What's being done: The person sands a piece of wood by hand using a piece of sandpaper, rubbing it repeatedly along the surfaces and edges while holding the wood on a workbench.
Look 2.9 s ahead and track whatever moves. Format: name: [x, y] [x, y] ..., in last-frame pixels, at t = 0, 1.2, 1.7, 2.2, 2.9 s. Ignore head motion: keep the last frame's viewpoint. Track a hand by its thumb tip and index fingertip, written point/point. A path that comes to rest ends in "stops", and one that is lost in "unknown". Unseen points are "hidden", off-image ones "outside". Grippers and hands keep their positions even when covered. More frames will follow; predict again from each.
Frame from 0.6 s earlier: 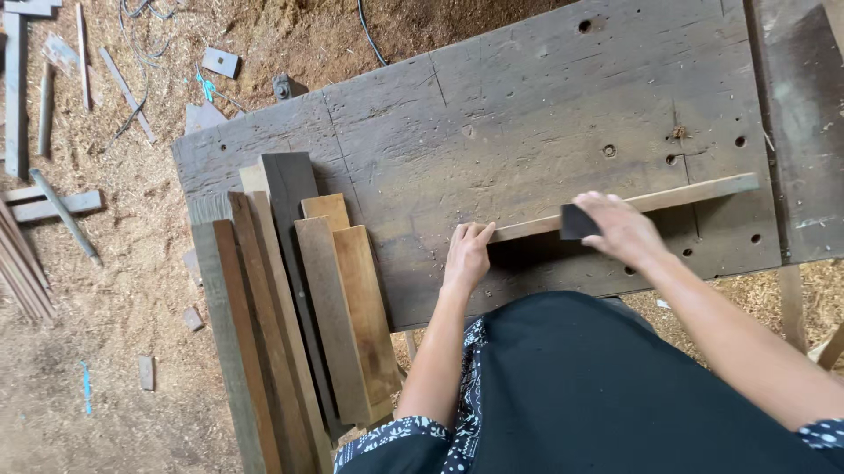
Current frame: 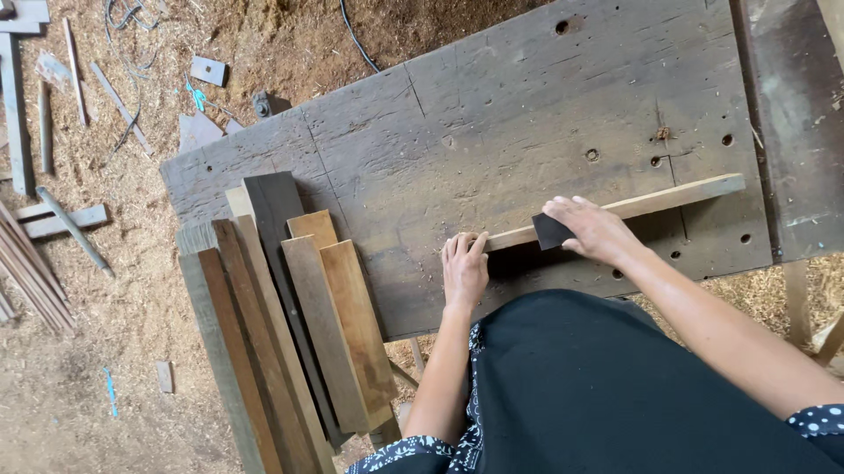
black sandpaper piece: [553, 230] [585, 221] [609, 210] [619, 220] [621, 212]
thin light wooden board: [596, 219] [580, 221] [583, 221] [576, 225] [591, 220]
left hand: [483, 258]/[485, 233] [468, 265]/[463, 242] [536, 275]/[524, 223] [547, 273]/[515, 227] [518, 276]/[487, 236]
right hand: [565, 245]/[549, 203] [588, 243]/[580, 204] [619, 228]/[611, 186] [628, 228]/[615, 188] [633, 230]/[614, 188]

